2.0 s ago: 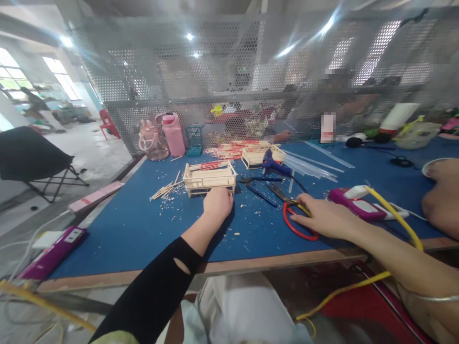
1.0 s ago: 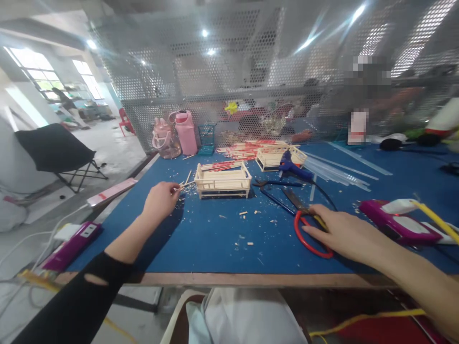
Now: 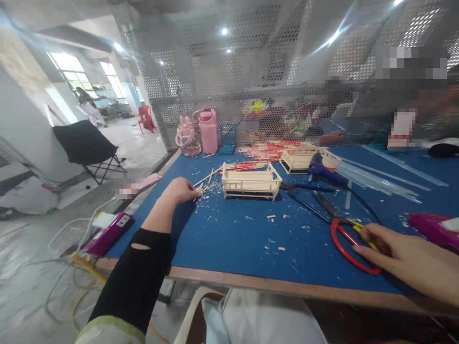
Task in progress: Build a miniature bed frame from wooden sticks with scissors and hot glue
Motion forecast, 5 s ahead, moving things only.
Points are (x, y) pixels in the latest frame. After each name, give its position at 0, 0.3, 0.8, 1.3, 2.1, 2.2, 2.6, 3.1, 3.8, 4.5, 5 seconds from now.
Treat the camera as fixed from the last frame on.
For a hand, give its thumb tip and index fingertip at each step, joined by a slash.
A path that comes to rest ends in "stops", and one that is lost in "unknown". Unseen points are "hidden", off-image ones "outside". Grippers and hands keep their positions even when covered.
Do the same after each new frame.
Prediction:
scissors with red and yellow handles: (344, 232) (346, 231) (347, 227) (354, 238) (354, 238) (354, 238) (354, 238) (354, 238) (354, 238) (352, 231) (350, 232)
short wooden stick: hidden (204, 190) (199, 179) (269, 170) (277, 180) (275, 191) (273, 185) (271, 188) (271, 188) (280, 197) (290, 200)
left hand: (200, 190)/(193, 194) (202, 189)/(198, 196) (195, 177)/(195, 181) (269, 170)/(266, 173) (271, 178)/(268, 183) (275, 184)/(269, 190) (262, 177)/(258, 184) (266, 189)/(263, 192) (266, 190)/(263, 194) (282, 205)/(284, 205) (295, 210)/(295, 215)
right hand: (358, 240)/(367, 249) (357, 238)/(364, 247) (349, 238)/(353, 227) (272, 176)/(271, 182) (280, 188)/(288, 201) (276, 195)/(280, 207) (282, 192)/(284, 188) (273, 187)/(272, 191) (276, 189)/(272, 193) (357, 241)/(352, 222) unknown

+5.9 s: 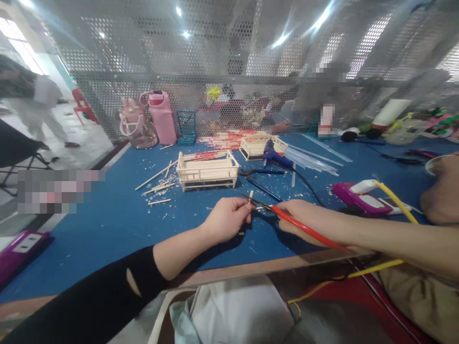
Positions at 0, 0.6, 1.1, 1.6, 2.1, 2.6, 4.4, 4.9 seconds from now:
scissors with red and yellow handles: (287, 218) (296, 221) (306, 213) (302, 208) (299, 204) (299, 204) hidden (300, 200)
short wooden stick: (250, 198) (256, 202) (251, 203) (242, 201) (237, 195) (233, 164) hidden hidden
left hand: (253, 205)/(249, 220) (256, 209)/(251, 226) (253, 205)/(250, 221) (242, 205)/(243, 210) (234, 195)/(239, 196) (227, 167)/(230, 162) (218, 182)/(219, 184) (223, 181)/(225, 180)
right hand: (283, 227)/(287, 228) (295, 236)/(305, 235) (288, 222)/(310, 232) unknown

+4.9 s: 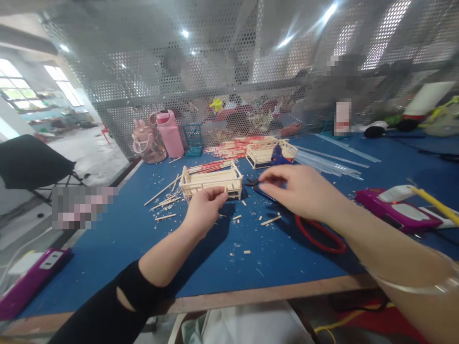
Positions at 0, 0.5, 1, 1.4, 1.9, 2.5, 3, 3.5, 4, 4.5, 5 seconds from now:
short wooden stick: (271, 221) (271, 221) (271, 221) (271, 221) (271, 221) (271, 221) (271, 221) (271, 221) (271, 221) (262, 214) (238, 182)
left hand: (227, 194)/(230, 192) (226, 187)/(227, 187) (227, 187)/(226, 187) (227, 185)/(225, 185) (226, 187)/(229, 189) (226, 189)/(228, 194) (226, 189)/(227, 195) (227, 187)/(227, 194) (226, 189)/(223, 190) (177, 165)/(177, 161) (205, 184)/(218, 156)
right hand: (265, 184)/(261, 184) (238, 176)/(234, 180) (237, 177)/(231, 180) (237, 178)/(230, 179) (236, 178)/(230, 179) (237, 178)/(230, 180) (237, 178)/(231, 180) (238, 178)/(230, 179) (257, 162)/(253, 160) (270, 208)/(273, 217) (245, 185)/(241, 189)

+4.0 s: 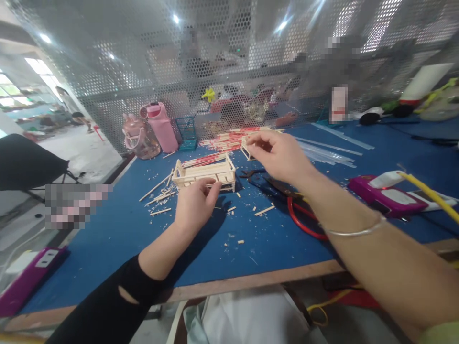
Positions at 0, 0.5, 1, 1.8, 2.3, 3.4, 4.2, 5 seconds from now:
scissors with red and yellow handles: (303, 210) (303, 210) (303, 210) (303, 210) (303, 210) hidden hidden (288, 255)
short wooden stick: (265, 210) (256, 205) (231, 175) (227, 173) (227, 174) (254, 209) (250, 209) (248, 210)
left hand: (219, 182)/(216, 183) (167, 160)/(168, 156) (197, 178)/(210, 149) (213, 177)/(225, 155) (215, 177)/(226, 155) (254, 215)/(250, 230) (250, 216)/(250, 221) (255, 213)/(247, 220)
right hand: (249, 153)/(245, 152) (263, 199)/(266, 207) (238, 178)/(234, 182) (237, 176)/(234, 181) (238, 176)/(234, 181) (262, 205)/(259, 214) unknown

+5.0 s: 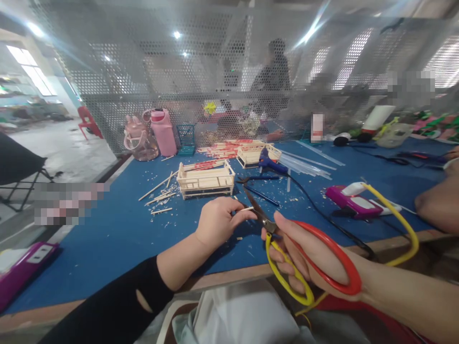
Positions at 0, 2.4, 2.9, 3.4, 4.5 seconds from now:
scissors with red and yellow handles: (283, 241) hidden hidden (284, 222) hidden
left hand: (253, 212)/(245, 218) (249, 213)/(252, 222) (248, 216)/(252, 223) (248, 216)/(251, 223) (211, 203)/(211, 203)

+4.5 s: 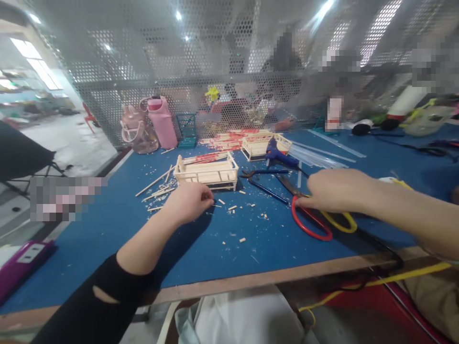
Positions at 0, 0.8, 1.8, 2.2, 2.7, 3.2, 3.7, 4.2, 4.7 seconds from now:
short wooden stick: hidden (224, 186) (228, 175) (224, 174) (228, 171) stops
left hand: (210, 200)/(211, 199) (219, 187)/(218, 192) (204, 177)/(210, 141) (219, 179)/(228, 144) (220, 176)/(227, 145) stops

